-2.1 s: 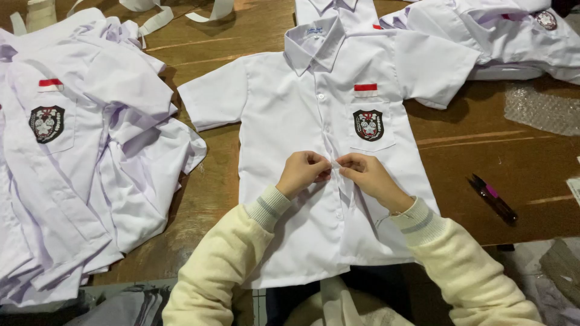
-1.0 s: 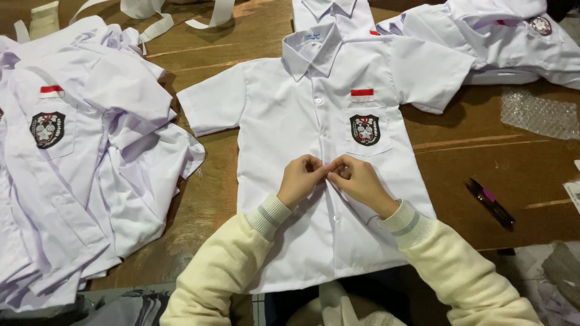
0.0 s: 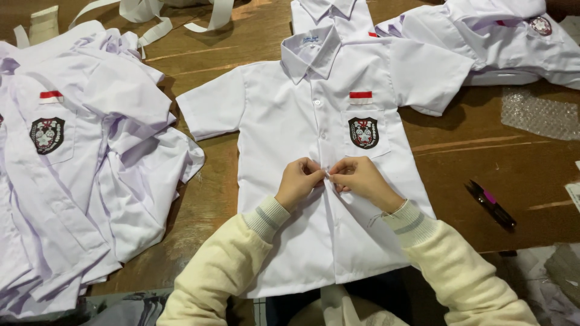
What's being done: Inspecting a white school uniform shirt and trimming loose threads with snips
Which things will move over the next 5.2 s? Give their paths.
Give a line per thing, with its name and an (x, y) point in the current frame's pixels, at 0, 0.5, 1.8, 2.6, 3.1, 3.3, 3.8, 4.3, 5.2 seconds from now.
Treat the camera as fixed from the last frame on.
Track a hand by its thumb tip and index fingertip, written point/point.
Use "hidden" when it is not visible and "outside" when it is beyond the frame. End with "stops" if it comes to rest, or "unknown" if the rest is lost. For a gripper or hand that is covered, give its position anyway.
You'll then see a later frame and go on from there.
left hand: (325, 174)/(321, 173) (324, 173)/(322, 172) (326, 173)/(322, 170) (333, 183)/(327, 165) (334, 180)/(327, 164) (334, 180)/(326, 163) (333, 180)/(327, 163) (330, 178)/(320, 166) (323, 178)/(314, 181)

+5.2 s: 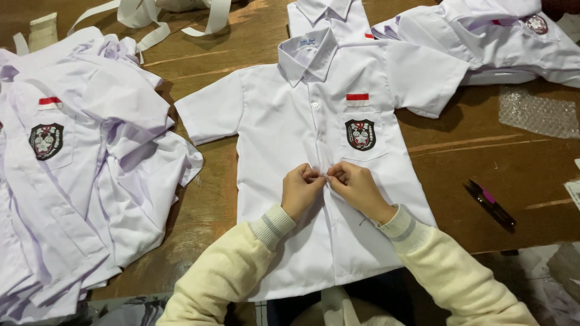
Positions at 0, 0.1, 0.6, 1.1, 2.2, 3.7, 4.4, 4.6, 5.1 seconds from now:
left hand: (322, 180)/(313, 183) (323, 179)/(314, 182) (326, 172)/(325, 169) (319, 172)/(309, 170) (320, 176)/(306, 176) (321, 176)/(312, 179) (325, 178)/(308, 175) stops

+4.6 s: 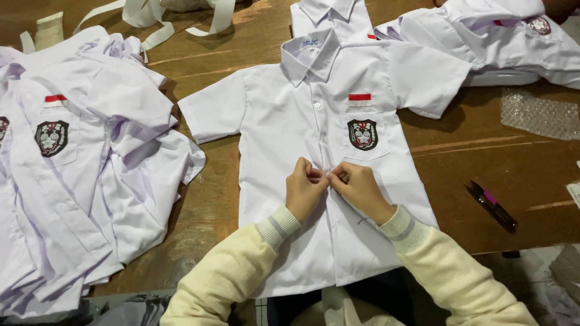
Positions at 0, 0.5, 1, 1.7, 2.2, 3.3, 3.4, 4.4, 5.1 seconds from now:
left hand: (326, 178)/(309, 174) (321, 179)/(309, 176) (327, 175)/(315, 170) (275, 243)/(253, 219) (243, 238)/(235, 224) (253, 270)/(245, 250) (257, 275)/(248, 251) (324, 142)/(324, 126) (309, 88)/(312, 78)
right hand: (331, 176)/(332, 178) (331, 175)/(332, 175) (330, 175)/(332, 173) (399, 223)/(417, 195) (436, 225)/(439, 230) (443, 260)/(443, 233) (439, 264)/(444, 234) (331, 246)/(330, 208) (320, 243)/(320, 206)

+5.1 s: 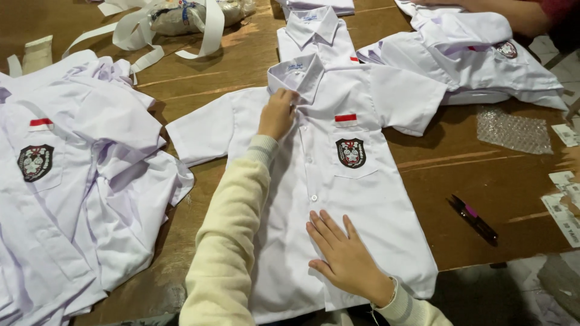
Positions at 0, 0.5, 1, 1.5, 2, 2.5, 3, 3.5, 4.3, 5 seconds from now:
left hand: (294, 108)/(297, 98) (294, 94)/(294, 91) (297, 95)/(295, 88) (302, 132)/(302, 127) (303, 126)/(304, 127) (305, 126)/(305, 123) (314, 145)/(309, 118) (315, 168)/(307, 145) (217, 160)/(209, 155) (231, 146)/(215, 133)
right hand: (308, 262)/(307, 225) (309, 262)/(308, 224) (310, 264)/(307, 225) (309, 262)/(308, 225) (310, 263)/(307, 226) (310, 262)/(307, 226) (311, 291)/(312, 242) (390, 209)/(379, 186) (417, 199)/(432, 176) (387, 130)/(384, 132)

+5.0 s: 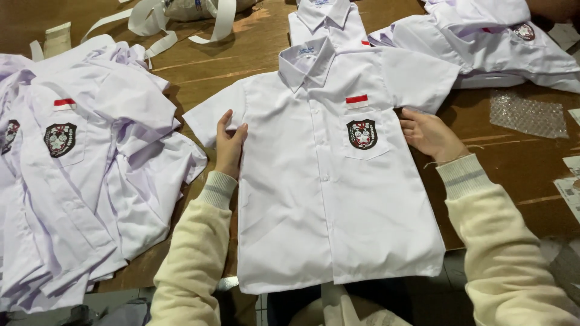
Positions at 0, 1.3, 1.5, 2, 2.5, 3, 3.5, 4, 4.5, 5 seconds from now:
white short-sleeved school shirt with flag and crest patches: (324, 162) (324, 137) stops
left hand: (245, 125)/(230, 113) (237, 115)/(212, 94) (286, 139)/(283, 129) (321, 201)/(316, 192) (328, 195)/(325, 190) (333, 193)/(328, 191) stops
right hand: (400, 110)/(397, 114) (396, 105)/(416, 91) (361, 134)/(366, 127) (325, 208)/(338, 199) (344, 193)/(342, 187) (340, 193)/(344, 190) (339, 194)/(341, 190) (339, 193)/(338, 188) (338, 194)/(335, 188) (334, 195)/(334, 188)

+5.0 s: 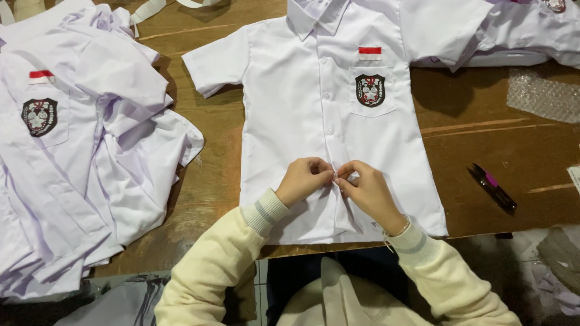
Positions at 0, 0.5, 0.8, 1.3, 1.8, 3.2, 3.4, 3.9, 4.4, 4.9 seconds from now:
left hand: (335, 175)/(333, 174) (335, 175)/(330, 173) (333, 175)/(328, 174) (335, 174)/(330, 173) (334, 174)/(329, 172) (330, 174)/(316, 166) stops

